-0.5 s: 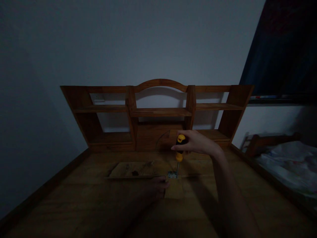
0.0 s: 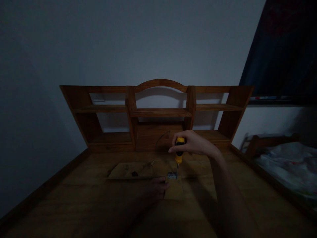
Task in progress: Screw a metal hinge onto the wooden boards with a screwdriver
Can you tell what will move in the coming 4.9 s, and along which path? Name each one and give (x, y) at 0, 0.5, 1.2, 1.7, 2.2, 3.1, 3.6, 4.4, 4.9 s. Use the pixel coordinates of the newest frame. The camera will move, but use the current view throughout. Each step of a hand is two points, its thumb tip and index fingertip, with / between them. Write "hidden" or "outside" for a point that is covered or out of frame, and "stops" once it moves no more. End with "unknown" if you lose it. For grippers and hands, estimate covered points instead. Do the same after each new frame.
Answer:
right hand: (171, 152)/(174, 149) (174, 149)/(180, 146) (179, 147)/(183, 144) (181, 156)/(175, 146) (175, 147)/(173, 140) (186, 160)/(182, 152) (175, 150)/(176, 147) (183, 158)/(182, 150) (173, 157)/(171, 148)

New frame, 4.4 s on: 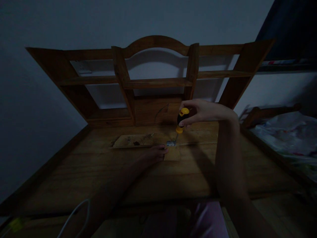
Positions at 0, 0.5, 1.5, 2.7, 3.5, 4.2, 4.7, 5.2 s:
yellow and black screwdriver: (180, 126) (179, 126) (178, 124) (177, 124) (177, 120) (171, 123) (171, 123) (168, 123)
right hand: (180, 125)/(180, 118) (171, 124)/(169, 116) (168, 119)/(181, 118) (174, 124)/(174, 118) (172, 121)/(177, 114) (167, 123)/(172, 117) (166, 123)/(172, 117) (158, 117)/(168, 115)

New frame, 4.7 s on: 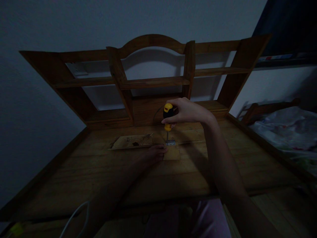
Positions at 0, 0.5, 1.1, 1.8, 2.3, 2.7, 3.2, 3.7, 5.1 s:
yellow and black screwdriver: (168, 122) (165, 123) (166, 127) (166, 124) (172, 127) (167, 125) (162, 127) (163, 127) (166, 128)
right hand: (163, 123)/(169, 116) (155, 117)/(165, 114) (169, 130)/(160, 121) (156, 122)/(160, 117) (179, 130)/(169, 121) (158, 120)/(167, 115) (163, 129)/(155, 120) (156, 122)/(157, 111) (156, 123)/(157, 120)

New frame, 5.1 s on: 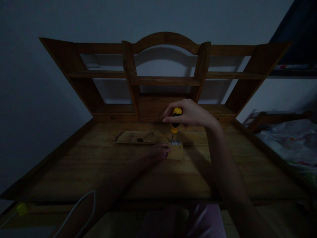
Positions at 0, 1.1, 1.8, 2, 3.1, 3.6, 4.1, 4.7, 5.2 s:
right hand: (166, 120)/(167, 118) (169, 121)/(172, 114) (171, 111)/(179, 108) (173, 108)/(173, 106) (165, 116)/(174, 113) (172, 114)/(176, 109) (169, 116)/(176, 112) (170, 121)/(176, 112) (175, 121)/(168, 114)

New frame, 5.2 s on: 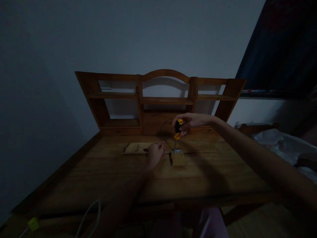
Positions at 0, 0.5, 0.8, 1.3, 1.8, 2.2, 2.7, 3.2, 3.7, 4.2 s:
yellow and black screwdriver: (178, 134) (176, 132) (179, 132) (179, 130) (180, 131) (180, 131) (201, 115) (226, 165) (216, 162) (220, 162)
wooden boards with metal hinge: (177, 155) (177, 155) (177, 155) (177, 155) (177, 155) (177, 155) (177, 155) (177, 155) (178, 155) (177, 147)
left hand: (165, 142)/(165, 150) (161, 141)/(163, 149) (161, 141)/(163, 149) (162, 141)/(162, 150) (171, 149)/(171, 149) (175, 152)/(175, 151) (175, 150)/(174, 148) (172, 167)/(175, 149) (172, 163)/(176, 151) (171, 146)/(172, 150)
right hand: (180, 131)/(173, 126) (175, 126)/(174, 122) (174, 124)/(178, 123) (176, 128)/(174, 122) (177, 128)/(176, 123) (177, 129)/(175, 124) (204, 121)/(208, 111) (233, 171)/(227, 162) (221, 164)/(215, 155) (186, 151)/(182, 146)

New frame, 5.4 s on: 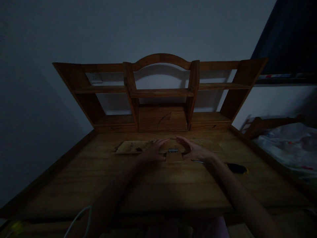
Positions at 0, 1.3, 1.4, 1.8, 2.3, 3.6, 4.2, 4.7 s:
wooden boards with metal hinge: (173, 153) (173, 152) (172, 149) (172, 144) (173, 151) (173, 147) (173, 156) (174, 155)
left hand: (167, 159)/(170, 140) (167, 156)/(171, 143) (168, 152)/(170, 143) (168, 148)/(168, 145) (168, 154)/(171, 147) (169, 153)/(168, 145) (168, 158)/(171, 144) (162, 156)/(165, 141)
right hand: (183, 159)/(176, 137) (182, 157)/(177, 136) (181, 154)/(176, 137) (180, 147)/(176, 139) (182, 156)/(176, 146) (181, 152)/(178, 146) (183, 158)/(176, 140) (184, 155)/(180, 137)

